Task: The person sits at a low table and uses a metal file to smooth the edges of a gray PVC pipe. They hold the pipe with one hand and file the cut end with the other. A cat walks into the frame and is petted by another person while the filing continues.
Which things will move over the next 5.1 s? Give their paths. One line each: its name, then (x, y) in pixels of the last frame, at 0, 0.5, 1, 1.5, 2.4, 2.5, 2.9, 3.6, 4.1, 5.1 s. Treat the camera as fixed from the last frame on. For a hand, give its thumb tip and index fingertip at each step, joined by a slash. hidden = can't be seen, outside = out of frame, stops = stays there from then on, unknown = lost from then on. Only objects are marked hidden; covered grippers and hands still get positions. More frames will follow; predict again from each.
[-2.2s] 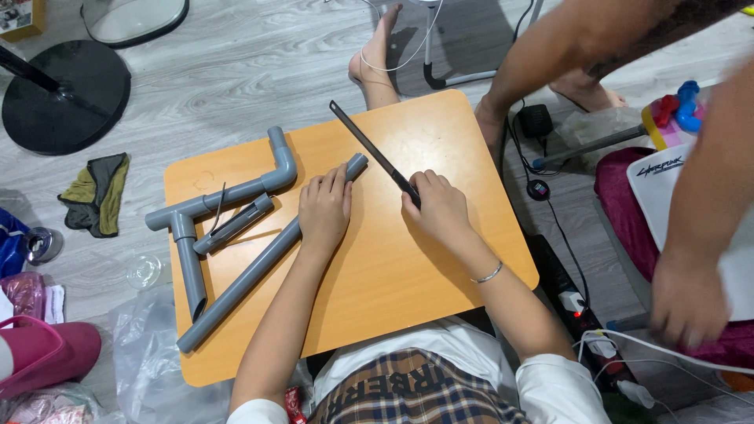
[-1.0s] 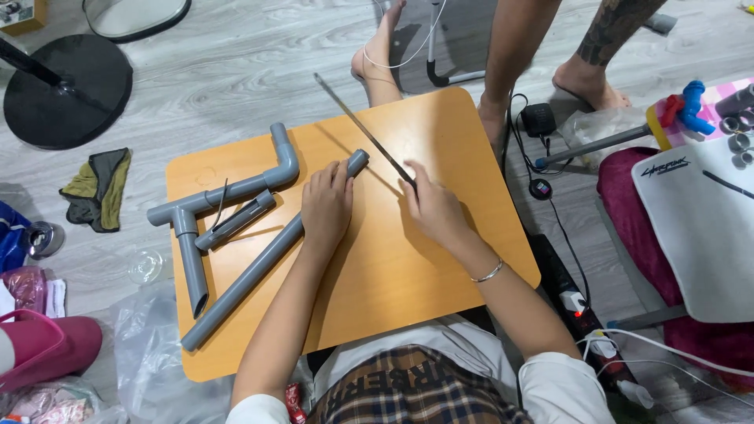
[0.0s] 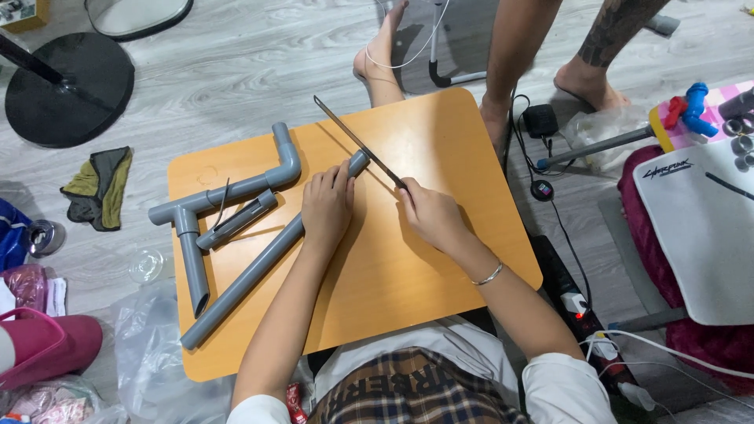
long metal file with black handle: (362, 144) (362, 145) (362, 147) (360, 146) (362, 120) (360, 126) (361, 142) stops
left hand: (354, 180)/(347, 162) (353, 179)/(348, 161) (353, 180)/(348, 162) (353, 179)/(350, 162) (365, 186)/(361, 172) (362, 186)/(357, 173) (359, 184)/(353, 170) (357, 183)/(357, 167) (357, 182)/(356, 167) (359, 179)/(355, 162)
right hand: (403, 193)/(402, 188) (404, 192)/(403, 191) (398, 200)/(406, 204) (396, 196)/(407, 201) (398, 179)/(408, 183) (400, 183)/(412, 191) (396, 191)/(409, 200) (396, 191)/(410, 202) (397, 190)/(409, 201) (392, 191)/(403, 201)

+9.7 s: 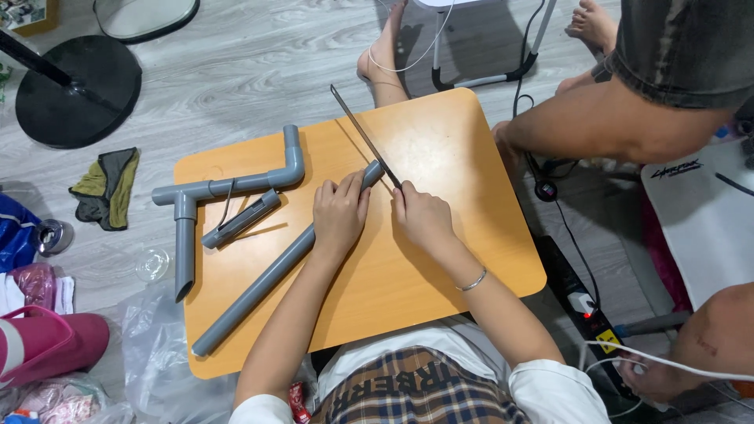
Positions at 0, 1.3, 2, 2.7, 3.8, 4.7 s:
long straight gray PVC pipe: (289, 259) (282, 242) (277, 238) (281, 247) (283, 246) (285, 243)

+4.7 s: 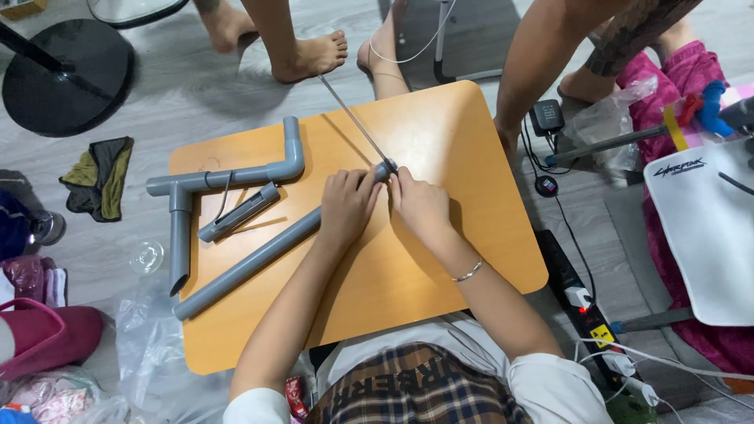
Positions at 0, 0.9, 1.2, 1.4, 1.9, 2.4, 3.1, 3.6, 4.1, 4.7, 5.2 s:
long metal file with black handle: (359, 126) (374, 126) (372, 127) (372, 129) (372, 129) (372, 128) (371, 129) (367, 128) (370, 127) (378, 124) (373, 108)

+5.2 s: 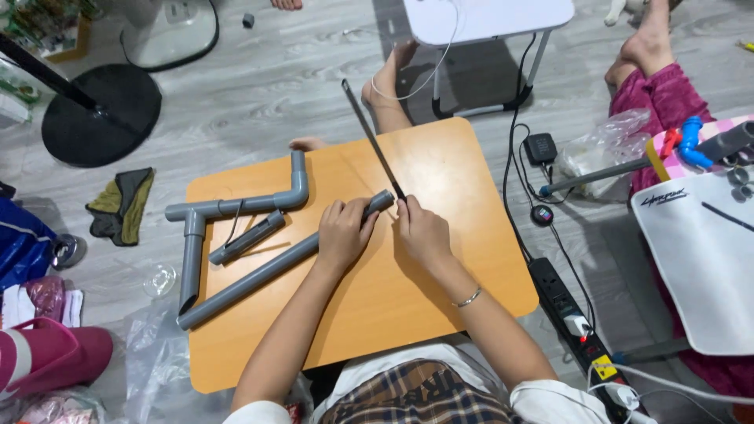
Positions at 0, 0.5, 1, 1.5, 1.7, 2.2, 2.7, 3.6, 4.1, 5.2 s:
long metal file with black handle: (373, 141) (374, 135) (379, 125) (386, 118) (374, 125) (400, 97) (383, 109) (373, 121) (379, 113) (372, 145)
long straight gray PVC pipe: (286, 260) (294, 255) (296, 251) (305, 252) (308, 255) (339, 222) (333, 208) (349, 215) (343, 218) (341, 235)
dark brown wallet: hidden hidden hidden hidden hidden (189, 322) (189, 322) (90, 266) (340, 195) (345, 213)
left hand: (379, 211)/(369, 200) (380, 222)/(386, 205) (382, 214)/(388, 202) (382, 212)/(387, 202) (387, 231)/(395, 208) (399, 292)/(408, 275) (213, 295)/(197, 290) (103, 269)/(82, 257) (377, 219)/(362, 183) (366, 324)/(403, 289)
right hand: (399, 204)/(404, 216) (398, 202)/(394, 199) (396, 194)/(389, 189) (406, 184)/(395, 184) (397, 187)/(392, 185) (421, 154)/(415, 155) (414, 153)/(412, 150) (411, 170)/(413, 163) (412, 168)/(415, 159) (414, 197)/(415, 186)

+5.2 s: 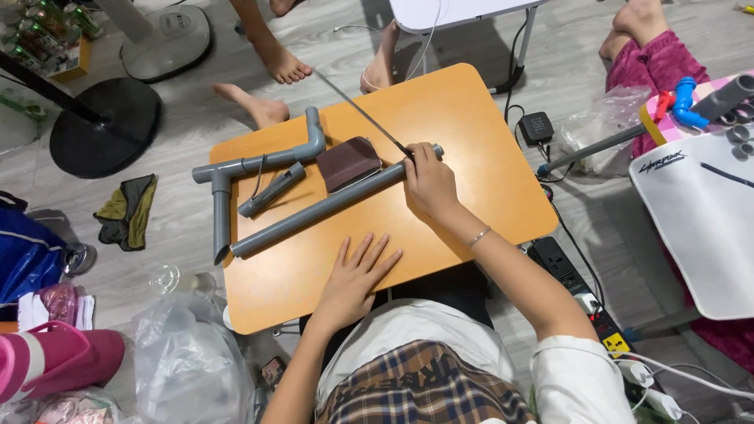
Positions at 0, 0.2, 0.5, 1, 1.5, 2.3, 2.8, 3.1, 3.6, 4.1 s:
long metal file with black handle: (364, 113) (401, 103) (440, 132) (445, 120) (419, 141) (413, 144) (409, 142) stops
long straight gray PVC pipe: (338, 201) (337, 216) (337, 216) (333, 220) (334, 242) stops
left hand: (367, 290)/(401, 251) (366, 305)/(400, 266) (407, 318)/(404, 264) (405, 190)/(407, 168) (397, 189)/(391, 170) (397, 189)/(394, 167) (396, 189)/(396, 165) (396, 190)/(397, 166) (397, 190)/(395, 166) (417, 207)/(396, 166)
right hand: (407, 161)/(407, 152) (432, 162)/(424, 160) (466, 182)/(460, 185) (468, 178)/(465, 167) (455, 184)/(451, 169) (451, 189)/(445, 174) (447, 187)/(448, 185) (442, 180)/(447, 183) (440, 176)/(443, 179) (440, 182)/(445, 188)

